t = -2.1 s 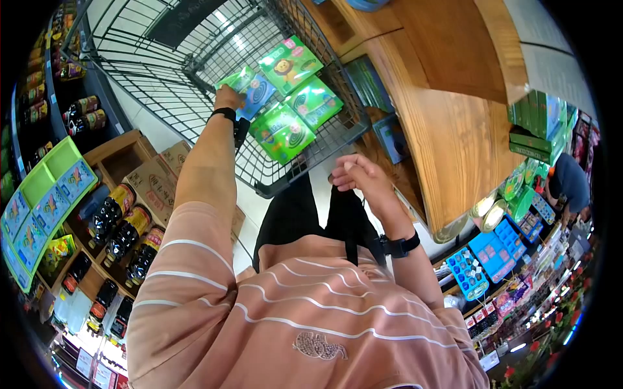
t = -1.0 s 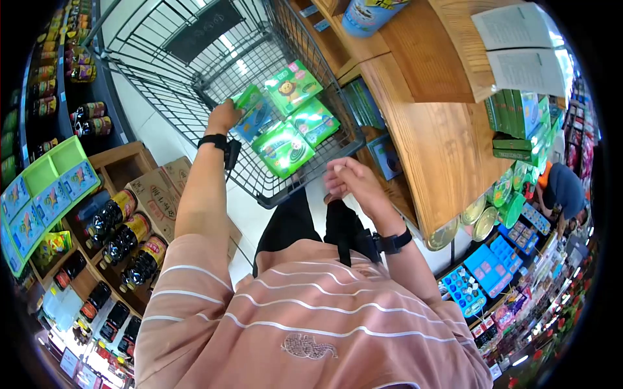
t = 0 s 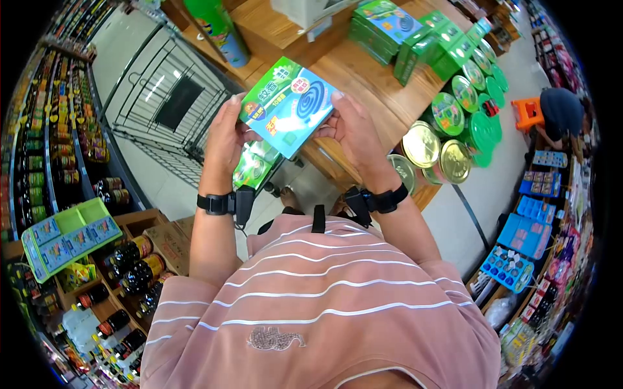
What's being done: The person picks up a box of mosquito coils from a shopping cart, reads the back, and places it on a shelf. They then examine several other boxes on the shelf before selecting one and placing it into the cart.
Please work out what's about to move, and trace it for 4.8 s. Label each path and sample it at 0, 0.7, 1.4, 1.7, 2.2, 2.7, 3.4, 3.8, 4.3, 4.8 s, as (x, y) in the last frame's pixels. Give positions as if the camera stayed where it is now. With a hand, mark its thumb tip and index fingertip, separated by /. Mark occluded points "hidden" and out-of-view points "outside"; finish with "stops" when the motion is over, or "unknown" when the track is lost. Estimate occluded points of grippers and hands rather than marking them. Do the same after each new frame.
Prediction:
green and blue mosquito coil box: (289, 106) (338, 100) (351, 106) (358, 110) (370, 110) (379, 101) (432, 68) (427, 65) (428, 64) (422, 65)
left hand: (234, 98)/(252, 97) (291, 96)/(306, 97) (309, 101)/(321, 112) (315, 103)/(325, 114) (324, 102)/(334, 112) (353, 98)/(343, 87) (427, 78)/(419, 64) (421, 70)/(404, 58) (422, 70)/(403, 52) (306, 117)/(303, 119)
right hand: (337, 95)/(319, 96) (396, 107)/(380, 83) (411, 110)/(394, 86) (420, 113)/(399, 93) (428, 115)/(411, 95) (427, 112)/(413, 98) (433, 89)/(433, 81) (419, 84)/(428, 76) (417, 83)/(431, 75) (412, 99)/(404, 95)

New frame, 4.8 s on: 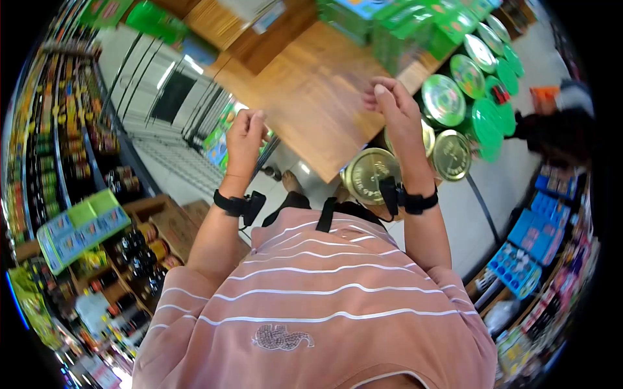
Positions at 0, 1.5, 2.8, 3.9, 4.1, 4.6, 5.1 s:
green and blue mosquito coil box: hidden (221, 144) (199, 131) (249, 96) (256, 91) (270, 87) (256, 110)
left hand: (261, 116)/(262, 117) (223, 143)/(211, 140) (166, 129)/(182, 122) (200, 105)/(216, 89) (208, 107)/(216, 90) (250, 93)/(268, 84) (254, 91)/(304, 81)
right hand: (379, 88)/(371, 82) (241, 157)/(243, 160) (222, 116)/(221, 114) (309, 104)/(300, 94) (317, 104)/(308, 93) (279, 150)/(296, 107) (256, 181)/(241, 167)

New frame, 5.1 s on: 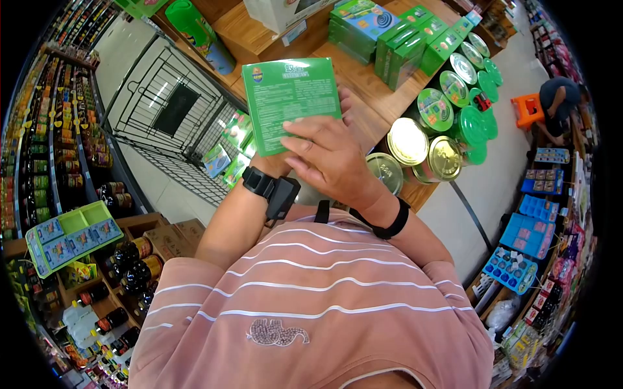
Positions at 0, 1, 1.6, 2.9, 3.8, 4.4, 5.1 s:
green and blue mosquito coil box: (293, 103) (256, 112) (228, 122) (198, 113) (218, 111) (232, 110) (253, 98)
left hand: (295, 85)/(334, 83) (263, 93)/(297, 80) (228, 105)/(262, 87) (202, 100)/(225, 75) unknown
right hand: (296, 161)/(289, 142) (273, 161)/(253, 143) (249, 168)/(220, 158) (230, 136)/(215, 119) (232, 140)/(215, 123) (252, 139)/(235, 119) (314, 138)/(306, 128)

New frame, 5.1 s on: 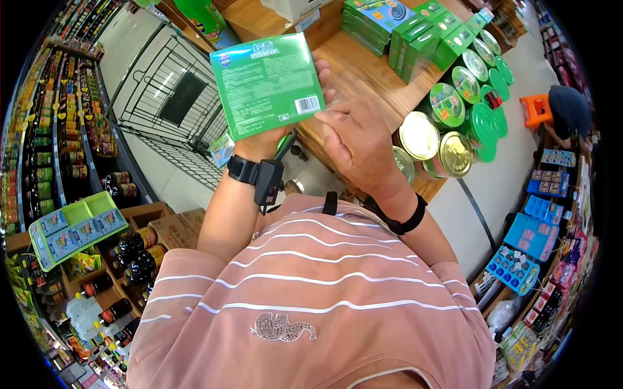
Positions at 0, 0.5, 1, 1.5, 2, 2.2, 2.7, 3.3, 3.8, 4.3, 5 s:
green and blue mosquito coil box: (268, 86) (274, 87) (272, 89) (264, 93) (309, 89) (337, 85) (428, 69) (433, 63) (433, 62) (433, 63) (426, 68)
left hand: (270, 65)/(308, 52) (280, 66)/(312, 55) (283, 69)/(309, 55) (268, 73)/(296, 54) (280, 77)/(306, 84) (301, 78)/(314, 80) (420, 82)/(414, 74) (427, 76)/(416, 67) (418, 77)/(404, 64) (411, 81)/(399, 65) (255, 96)/(259, 98)
right hand: (331, 129)/(324, 118) (347, 117)/(342, 107) (341, 121)/(332, 108) (332, 120)/(325, 106) (317, 130)/(325, 92) (373, 102)/(365, 84) (448, 99)/(441, 89) (428, 83)/(435, 80) (426, 83)/(437, 77) (422, 96)/(433, 86) (365, 77)/(362, 67)

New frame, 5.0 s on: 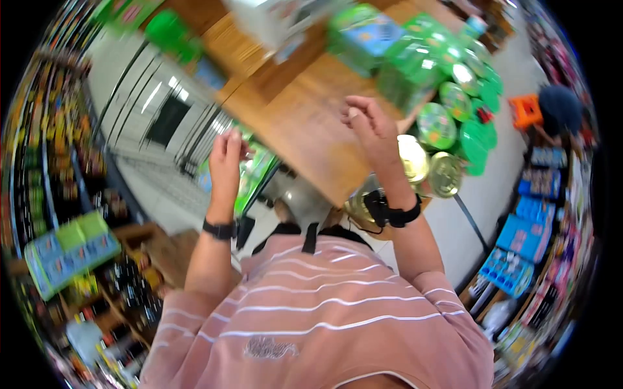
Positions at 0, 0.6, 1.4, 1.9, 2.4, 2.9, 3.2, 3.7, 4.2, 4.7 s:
green and blue mosquito coil box: hidden (204, 170) (221, 167) (214, 164) (175, 159) (187, 168) (198, 170) (205, 165) (195, 158) (228, 119)
left hand: (236, 135)/(241, 135) (183, 159)/(184, 165) (218, 167)/(215, 177) (209, 165)/(210, 172) (169, 164)/(173, 169) (171, 173)/(178, 172) (177, 170)/(185, 168) (176, 167)/(194, 154) (205, 136)/(242, 125) (243, 114)/(265, 104)
right hand: (351, 114)/(347, 102) (229, 175)/(230, 171) (239, 175)/(240, 176) (235, 178)/(235, 178) (225, 166)/(225, 163) (231, 159)/(228, 153) (253, 162)/(244, 153) (266, 164)/(258, 144) (216, 237)/(200, 216) (239, 208)/(235, 175)

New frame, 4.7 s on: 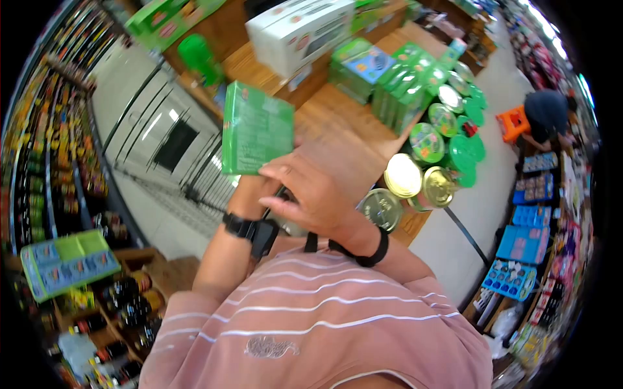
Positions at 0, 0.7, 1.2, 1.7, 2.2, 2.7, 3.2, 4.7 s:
green and blue mosquito coil box: (258, 129) (359, 84) (360, 56) (364, 56) (368, 58) (368, 56) (368, 56) (324, 65)
left hand: (268, 128)/(284, 122) (330, 92)/(335, 101) (351, 62)/(343, 66) (354, 60)/(352, 68) (354, 60)/(355, 73) (356, 60)/(357, 72) (349, 64)/(352, 78) (235, 210)/(234, 209)
right hand: (268, 201)/(268, 170) (380, 113)/(370, 111) (380, 138)/(370, 135) (409, 133)/(407, 128) (404, 126)/(410, 121) (403, 128)/(407, 122) (410, 131)/(414, 124) (259, 191)/(261, 190)

